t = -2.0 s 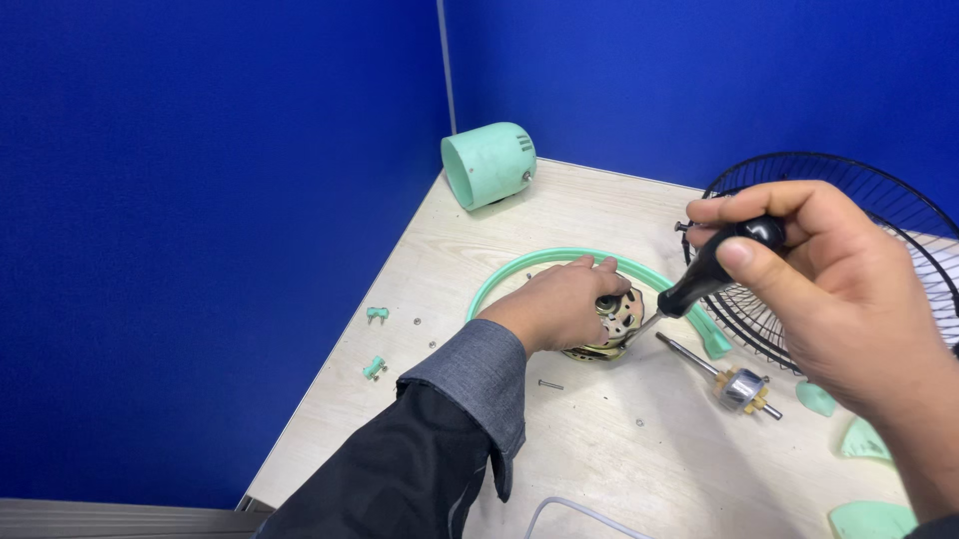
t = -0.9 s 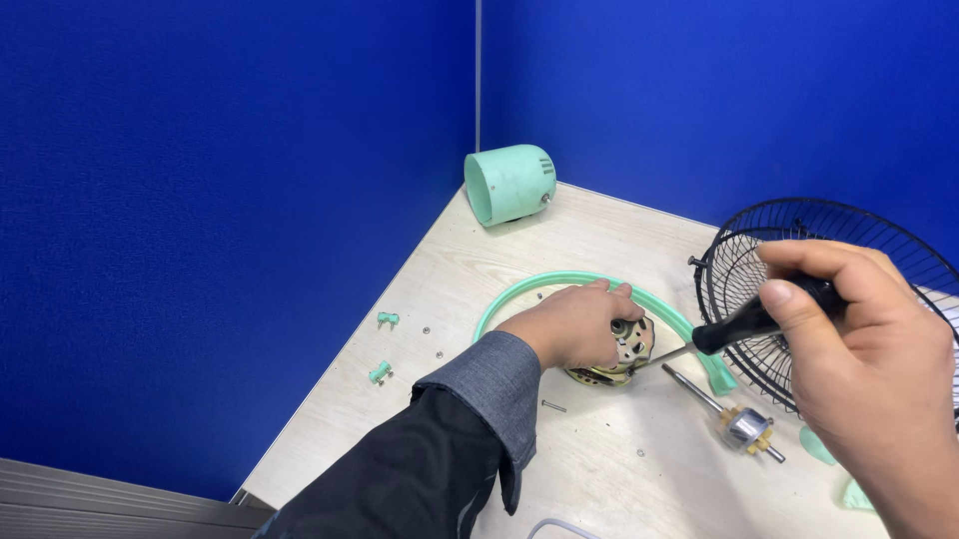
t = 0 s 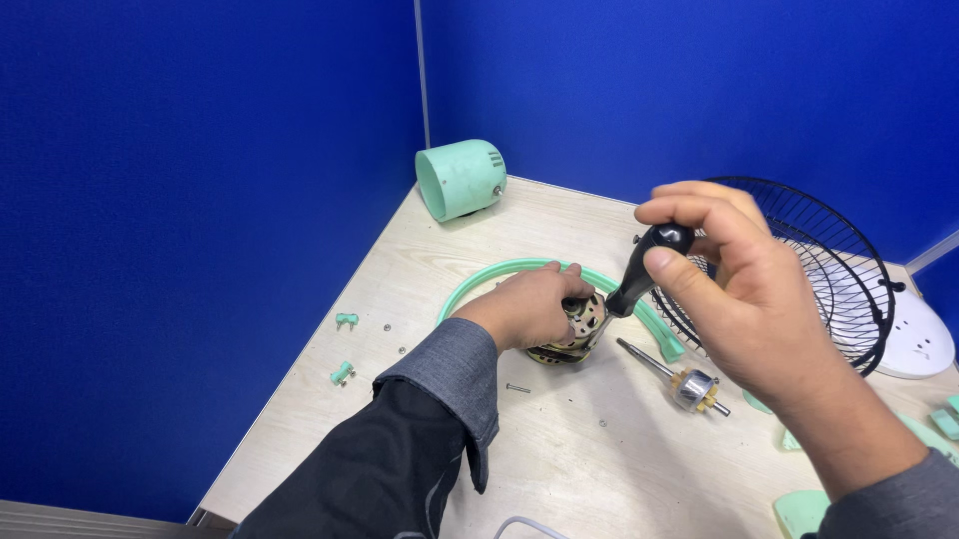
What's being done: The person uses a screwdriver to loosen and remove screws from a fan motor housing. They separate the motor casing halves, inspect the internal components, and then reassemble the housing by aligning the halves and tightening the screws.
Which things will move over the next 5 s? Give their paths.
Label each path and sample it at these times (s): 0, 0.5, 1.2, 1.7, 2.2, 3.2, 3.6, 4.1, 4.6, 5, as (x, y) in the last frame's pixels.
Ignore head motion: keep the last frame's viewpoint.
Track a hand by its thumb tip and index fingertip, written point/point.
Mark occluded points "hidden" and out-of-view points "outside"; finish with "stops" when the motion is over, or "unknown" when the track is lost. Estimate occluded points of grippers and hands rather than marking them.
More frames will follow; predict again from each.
black-handled screwdriver: (635, 280) (650, 282) (643, 279) (664, 279) (777, 341) hidden hidden (774, 336) (742, 317) (727, 314)
left hand: (563, 340)/(591, 293) (566, 344)/(590, 295) (573, 361)/(592, 297) (568, 383)/(586, 290) (576, 364)/(576, 284) (591, 336)/(566, 306) (594, 338)/(568, 304) (563, 367)/(601, 338) (564, 360)/(602, 325) (564, 362)/(601, 318)
right hand: (652, 260)/(641, 221) (673, 258)/(681, 220) (691, 249)/(671, 225) (671, 241)/(677, 222) (851, 319)/(886, 260) (603, 334)/(590, 313) (616, 331)/(596, 310) (784, 259)/(787, 230) (777, 258)/(792, 246) (757, 261)/(759, 258)

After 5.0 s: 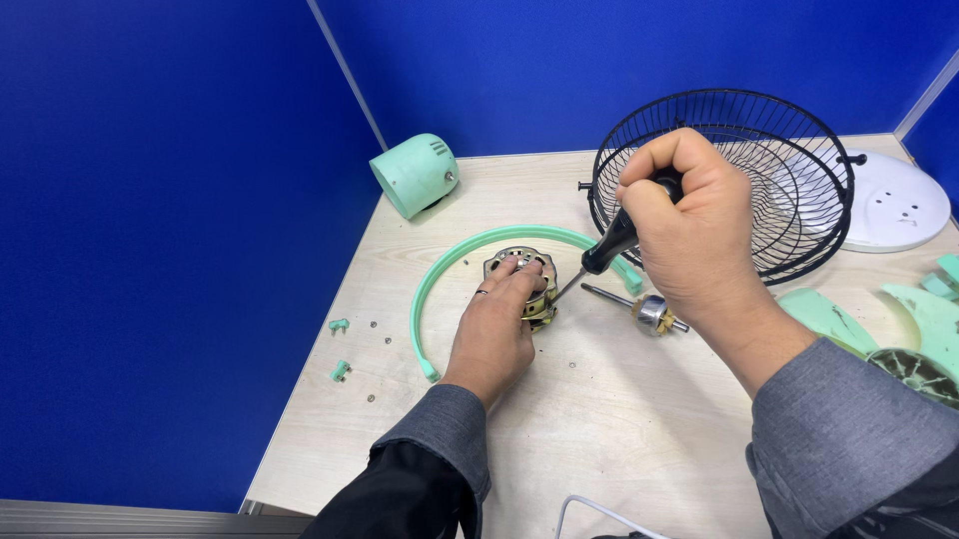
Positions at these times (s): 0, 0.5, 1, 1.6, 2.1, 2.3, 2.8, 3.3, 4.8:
black-handled screwdriver: (613, 243) (609, 242) (607, 241) (571, 247) (579, 255) (581, 258) (583, 256) (578, 259) (552, 254)
left hand: (516, 317)/(539, 269) (516, 318)/(541, 272) (515, 321)/(538, 270) (529, 321)/(539, 286) (525, 315)/(539, 276) (526, 316)/(538, 276) (527, 318)/(538, 289) (528, 318)/(538, 296) (526, 301)/(545, 263)
right hand: (628, 186)/(626, 184) (623, 189)/(617, 189) (624, 188)/(621, 188) (560, 184)/(561, 164) (555, 215)/(585, 204) (557, 229)/(579, 214) (590, 254)/(599, 238) (586, 262)/(598, 237) (552, 235)/(546, 237)

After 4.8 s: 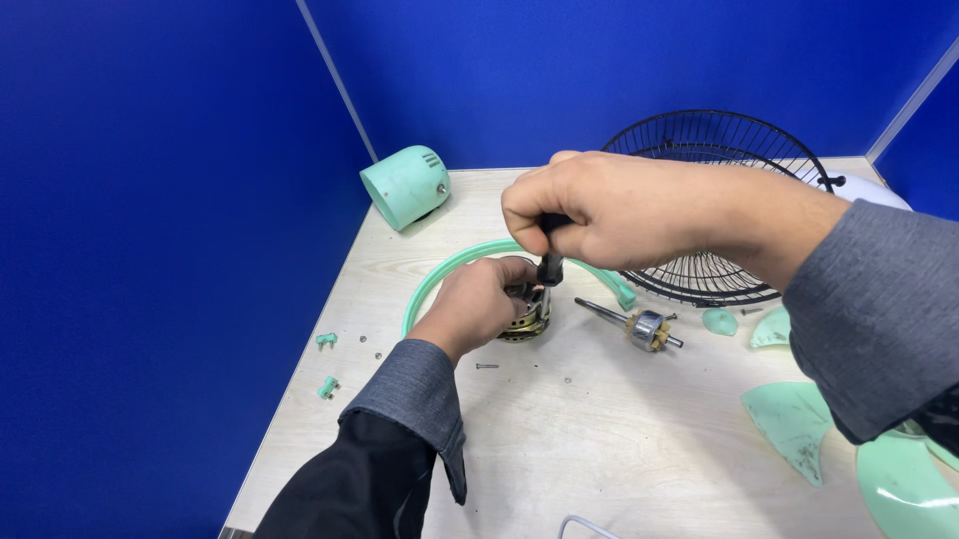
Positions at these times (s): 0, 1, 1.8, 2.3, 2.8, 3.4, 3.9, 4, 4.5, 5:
left hand: (520, 311)/(538, 274) (508, 347)/(516, 249) stops
right hand: (550, 244)/(544, 245) (577, 243)/(559, 242) (543, 241)/(542, 189) (555, 261)/(531, 257) (554, 244)/(560, 229) (540, 249)/(548, 232) (526, 206)/(534, 180) (531, 249)/(518, 223) (537, 224)/(580, 217) (526, 212)/(532, 176)

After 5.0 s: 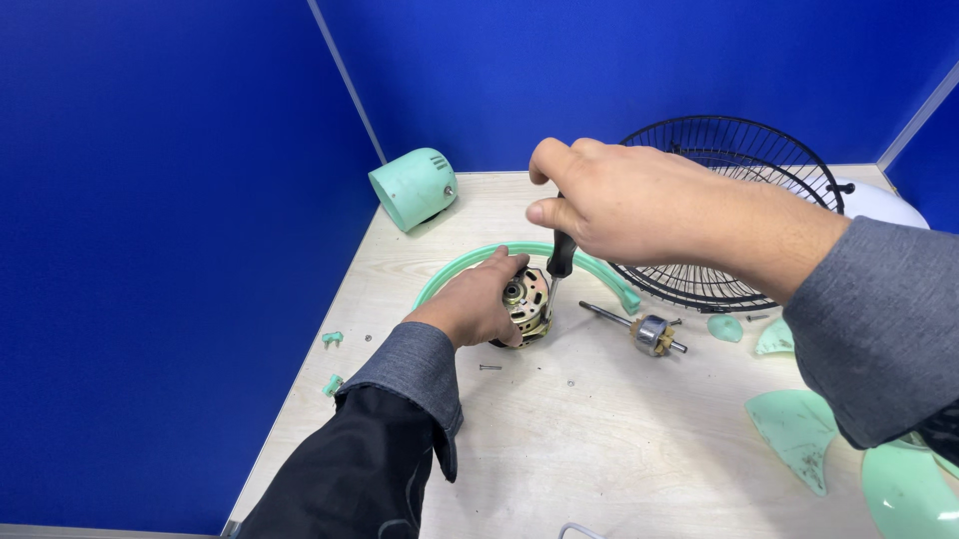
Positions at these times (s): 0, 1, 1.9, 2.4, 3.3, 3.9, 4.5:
left hand: (514, 352)/(521, 257) (564, 285)/(568, 256) (521, 350)/(512, 260) (518, 356)/(517, 264) stops
right hand: (537, 218)/(543, 184) (587, 236)/(572, 207) (574, 245)/(556, 240) (562, 253)/(567, 241) (530, 229)/(564, 199) (545, 229)/(570, 206) (540, 231)/(594, 234)

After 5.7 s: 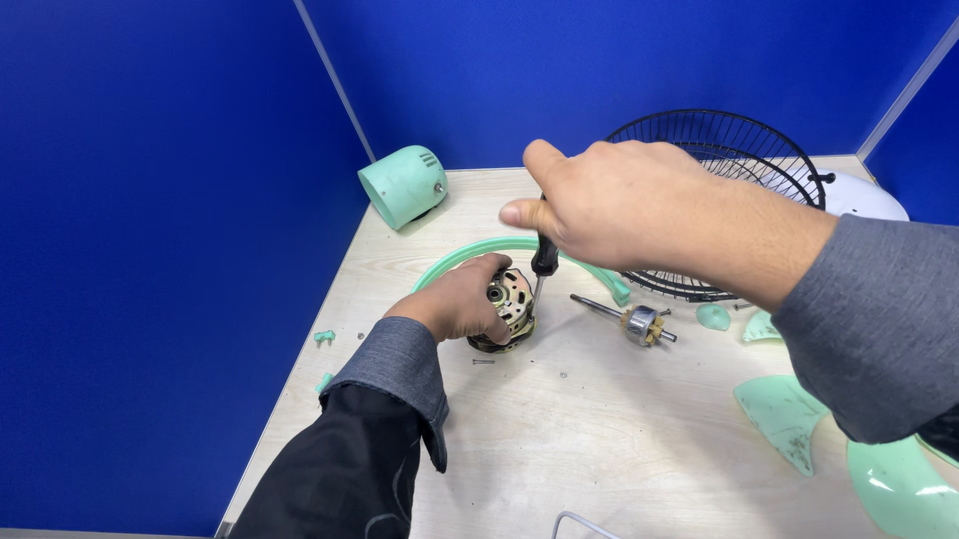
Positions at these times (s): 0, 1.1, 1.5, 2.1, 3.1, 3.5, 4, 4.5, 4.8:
black-handled screwdriver: (545, 256) (510, 251) (558, 212) (649, 259) (583, 289) (574, 287) (564, 285) (554, 280) (541, 280)
metal fan motor housing: (503, 308) (496, 307) (495, 307) (488, 329) (501, 329) stops
left hand: (503, 350)/(506, 259) (510, 343)/(484, 263) (503, 353)/(489, 266) (464, 376)/(505, 272) (490, 348)/(508, 273) (495, 349)/(509, 275) (495, 350)/(510, 275) (509, 350)/(511, 273) (509, 348)/(511, 272)
right hand: (516, 221)/(558, 191) (535, 249)/(493, 252) (586, 208)/(580, 162) (678, 225)/(697, 197) (589, 256)/(608, 233) (577, 253)/(596, 230) (568, 252)/(585, 227) (547, 256)/(561, 228) (529, 270)/(534, 241)

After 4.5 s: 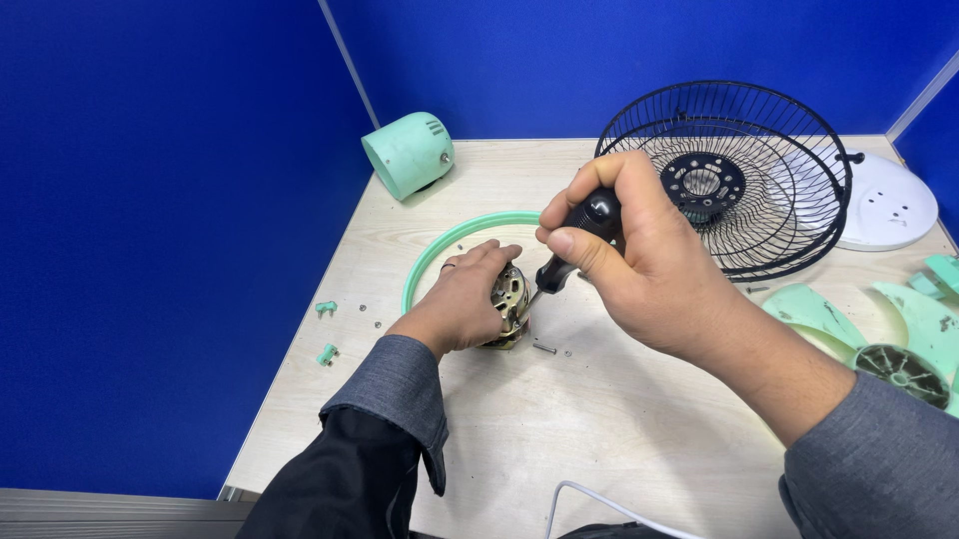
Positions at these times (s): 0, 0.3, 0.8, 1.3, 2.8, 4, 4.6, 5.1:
black-handled screwdriver: (565, 259) (551, 258) (532, 246) (535, 254) (549, 247) (543, 251) (540, 237) (549, 246)
left hand: (512, 326)/(517, 247) (512, 324)/(517, 245) (508, 328)/(520, 249) (515, 325)/(523, 251) (563, 287)/(576, 256) (556, 265)/(565, 199) (554, 276)/(536, 235) (539, 283)/(541, 246)
right hand: (558, 233)/(574, 202) (538, 247)/(545, 216) (519, 216)/(561, 201) (499, 213)/(529, 176) (546, 225)/(532, 170) (548, 217)/(528, 199) (534, 223)/(532, 184) (535, 224)/(521, 186)

